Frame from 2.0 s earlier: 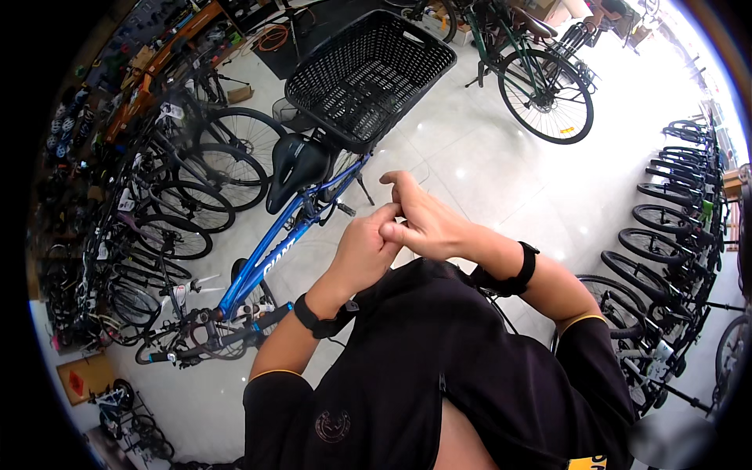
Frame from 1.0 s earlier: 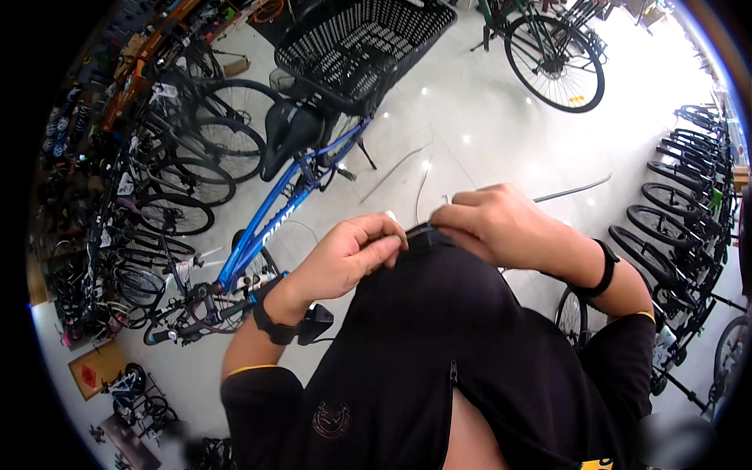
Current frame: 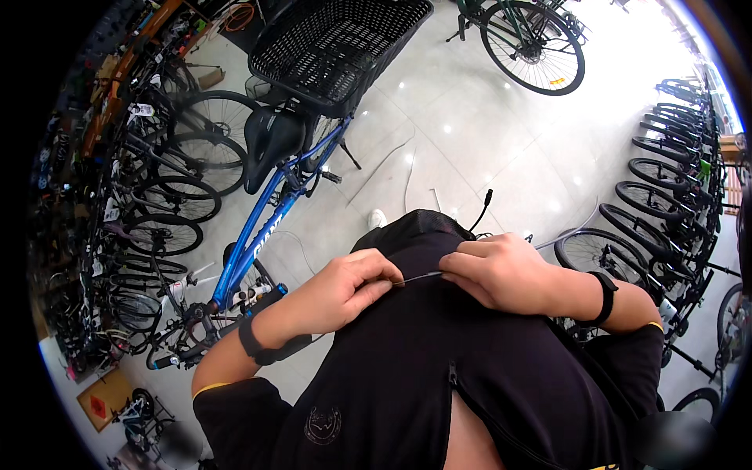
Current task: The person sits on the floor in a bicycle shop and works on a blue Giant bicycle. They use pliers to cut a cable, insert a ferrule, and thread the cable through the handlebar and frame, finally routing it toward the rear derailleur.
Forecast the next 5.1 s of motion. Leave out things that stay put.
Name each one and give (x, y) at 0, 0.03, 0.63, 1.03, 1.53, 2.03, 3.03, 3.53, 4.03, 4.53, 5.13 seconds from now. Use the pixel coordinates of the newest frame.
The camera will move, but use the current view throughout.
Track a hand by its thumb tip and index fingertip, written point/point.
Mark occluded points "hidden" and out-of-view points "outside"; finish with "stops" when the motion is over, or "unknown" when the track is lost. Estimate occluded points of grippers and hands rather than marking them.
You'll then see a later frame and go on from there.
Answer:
dark grey cable housing: (543, 246) (543, 246) (541, 252) (538, 254) (518, 186) (470, 134) (393, 175) (380, 181) (409, 183) (489, 159) (434, 204)
thin silver inner cable: (411, 280) (409, 279) (411, 289) (407, 294) hidden hidden hidden hidden hidden (359, 237) (375, 245)
left hand: (393, 283)/(397, 281) (390, 283)/(395, 280) (403, 294)/(404, 298) (400, 299)/(400, 303) (380, 239)/(388, 240) (347, 228)/(355, 233) (374, 224)/(384, 226) (370, 221)/(381, 224) (369, 218)/(368, 223) (409, 236)/(407, 237) (417, 233)/(415, 236)
right hand: (450, 280)/(452, 270) (452, 280)/(456, 270) (453, 290)/(456, 280) (451, 295)/(454, 288) (435, 229)/(436, 211) (599, 93)/(596, 93) (479, 170)/(476, 158) (478, 180)/(474, 171) (529, 168)/(526, 149) (583, 124)/(573, 117) (461, 180)/(456, 179)

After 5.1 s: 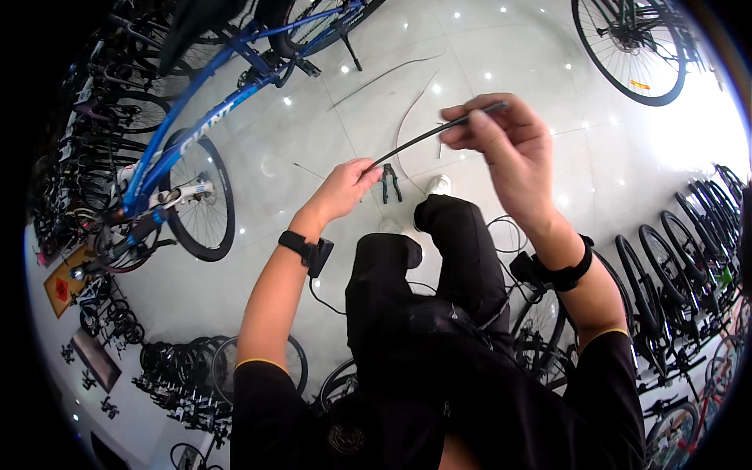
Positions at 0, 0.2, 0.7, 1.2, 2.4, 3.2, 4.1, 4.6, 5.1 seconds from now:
dark grey cable housing: (416, 140) (379, 133) (342, 149) (352, 162) (365, 179) stops
thin silver inner cable: (313, 173) (313, 163) (313, 146) (320, 152) (336, 162) (335, 158) (331, 157) (340, 162) (340, 163)
blue-handled cable cutters: (390, 181) (390, 181) (390, 181) (393, 148) (386, 174) (387, 179) stops
left hand: (380, 175)/(378, 177) (369, 153)/(372, 144) (343, 151)/(345, 150) (353, 164)/(353, 157) (364, 179)/(367, 177) (369, 185)/(368, 179) (367, 187)/(364, 182) stops
right hand: (477, 114)/(466, 107) (394, 123)/(388, 121) (392, 187)/(399, 184) (397, 149)/(403, 143) (405, 183)/(392, 147) (410, 181)/(392, 153) (409, 184)/(397, 166) (401, 187)/(395, 169) (398, 188)/(394, 170)

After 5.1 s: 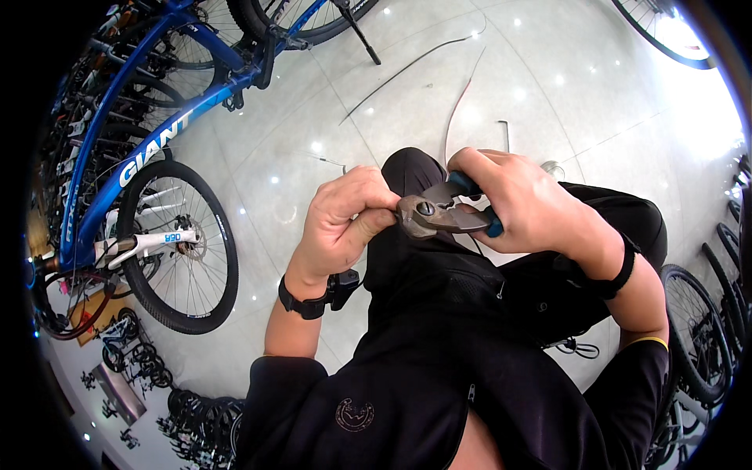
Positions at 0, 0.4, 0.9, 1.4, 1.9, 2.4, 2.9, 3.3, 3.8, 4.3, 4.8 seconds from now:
dark grey cable housing: (394, 211) (394, 211) (389, 189) (349, 175) (381, 123) (417, 59) (424, 50) (434, 28) (461, 11) (466, 21) (484, 14)
thin silver inner cable: (333, 163) (330, 165) (294, 175) (305, 132) (307, 132) (324, 112) (266, 166) (342, 136) (336, 126) (296, 142) (311, 152)
blue-handled cable cutters: (452, 207) (451, 209) (458, 171) (486, 173) (481, 170) stops
left hand: (402, 221)/(396, 211) (403, 219)/(397, 211) (393, 191)/(391, 191) (382, 175)/(387, 174) (433, 103)/(432, 84) (319, 123)/(321, 118) (328, 139)/(336, 141) (326, 145)/(334, 148) (321, 148)/(328, 144) (257, 163)/(252, 155) (283, 168)/(274, 163)
right hand: (475, 218)/(464, 175) (469, 222)/(458, 181) (443, 193)/(464, 175) (479, 183)/(490, 180) (386, 136)/(379, 123) (455, 46)/(437, 47) (475, 12)/(463, 16) (386, 62)/(381, 69) (392, 47)/(385, 57) (431, 28)/(418, 40) (435, 22)/(420, 31)

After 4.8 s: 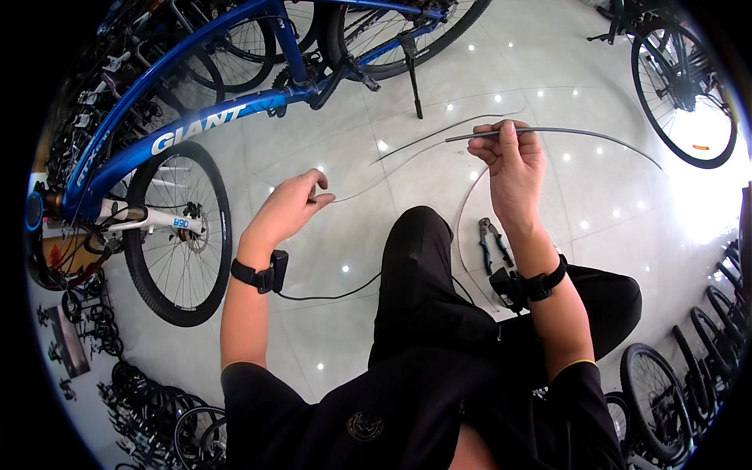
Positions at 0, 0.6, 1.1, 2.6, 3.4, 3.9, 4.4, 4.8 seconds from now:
dark grey cable housing: (550, 129) (564, 128) (561, 127) (482, 136) (439, 130) (415, 160) (421, 147) (416, 167)
thin silver inner cable: (358, 193) (358, 170) (396, 162) (269, 175) (264, 173) (262, 172) (405, 157) (573, 166)
small black ferrule: hidden (325, 202) (370, 177) (381, 167) (374, 151) (262, 192) stops
left hand: (328, 199)/(320, 191) (327, 191)/(329, 197) (361, 187)/(366, 188) (372, 172)/(372, 167) (374, 158)/(373, 151) (363, 188)/(363, 175) (402, 294)/(398, 290) (392, 292)/(392, 291)
right hand: (512, 123)/(496, 125) (530, 120)/(515, 122) (522, 120)/(506, 123) (413, 148)/(406, 160) (454, 115)/(442, 127) (516, 122)/(501, 129) (519, 138)/(505, 143) (533, 139)/(508, 142)

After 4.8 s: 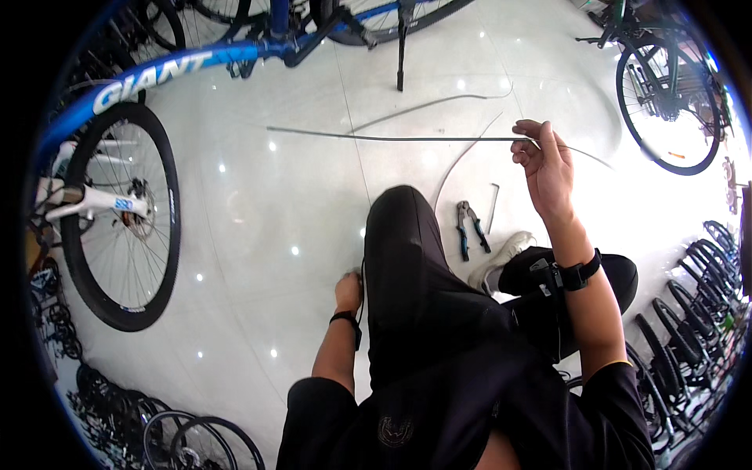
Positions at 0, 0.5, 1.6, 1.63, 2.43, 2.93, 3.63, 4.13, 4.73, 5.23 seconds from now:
dark grey cable housing: (411, 139) (369, 171) (381, 199) (381, 195) (374, 189) (323, 151) (295, 180) (408, 227) (310, 202) (306, 210)
thin silver inner cable: (587, 156) (378, 105) (340, 166) (346, 164) (365, 160) (379, 191) (399, 196) (426, 203) (547, 114) (543, 96)
small black ferrule: hidden (255, 188) (262, 162) (263, 163) (284, 144) (358, 171) (391, 183) (403, 178) (416, 152) (423, 138)
left hand: (357, 280)/(357, 278) (253, 204)/(254, 173) (237, 194)/(244, 165) (234, 198)/(239, 168) (260, 177)/(256, 153) (360, 202)/(351, 177) (398, 212)/(395, 195) (355, 222)/(340, 195) (419, 177)/(422, 153) (423, 159)/(422, 156)
right hand: (549, 123)/(519, 122) (414, 133)/(426, 125) (426, 162)/(415, 158) (427, 163)/(418, 158) (443, 165)/(440, 159) (413, 193)/(402, 180) (395, 203)/(387, 187) (409, 170)/(403, 127) (428, 144)/(424, 155) (475, 119)/(461, 125)

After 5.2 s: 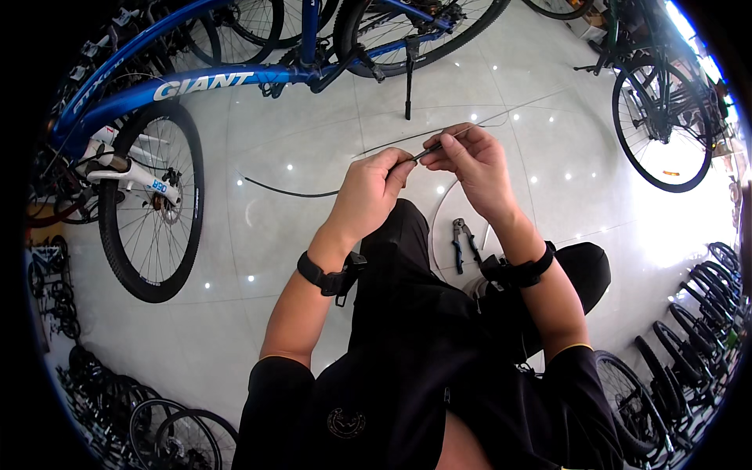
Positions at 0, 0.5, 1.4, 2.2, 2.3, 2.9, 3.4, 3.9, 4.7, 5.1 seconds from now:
dark grey cable housing: (323, 195) (322, 199) (427, 56) (388, 9) (389, 7) (383, 5) (389, 9) (401, 8) (420, 20) (418, 20)
thin silver inner cable: (499, 114) (498, 127) (575, 130) (534, 114) (535, 112) (532, 116) (554, 132) (538, 94) (498, 81) (525, 93)
small black ferrule: (248, 180) (248, 180) hidden outside outside outside hidden hidden hidden hidden
small black ferrule: (419, 155) (422, 164) (495, 31) (495, 31) (495, 31) (495, 31) (495, 31) (495, 31) (490, 19) (488, 25)
left hand: (410, 163)/(411, 162) (411, 172)/(410, 166) (285, 51)/(289, 33) (283, 5)/(276, 8) (283, 6)/(278, 9) (280, 7)/(275, 10) (282, 6)/(280, 10) (405, 11)/(380, 16) (445, 23)/(448, 31) (467, 40)/(467, 39)
right hand: (447, 133)/(438, 139) (434, 150)/(425, 157) (614, 139)/(608, 137) (568, 120)/(564, 120) (568, 120)/(564, 120) (562, 121)/(558, 123) (591, 138)/(586, 137) (585, 101)/(582, 102) (568, 93)/(565, 92) (590, 69)/(584, 69)

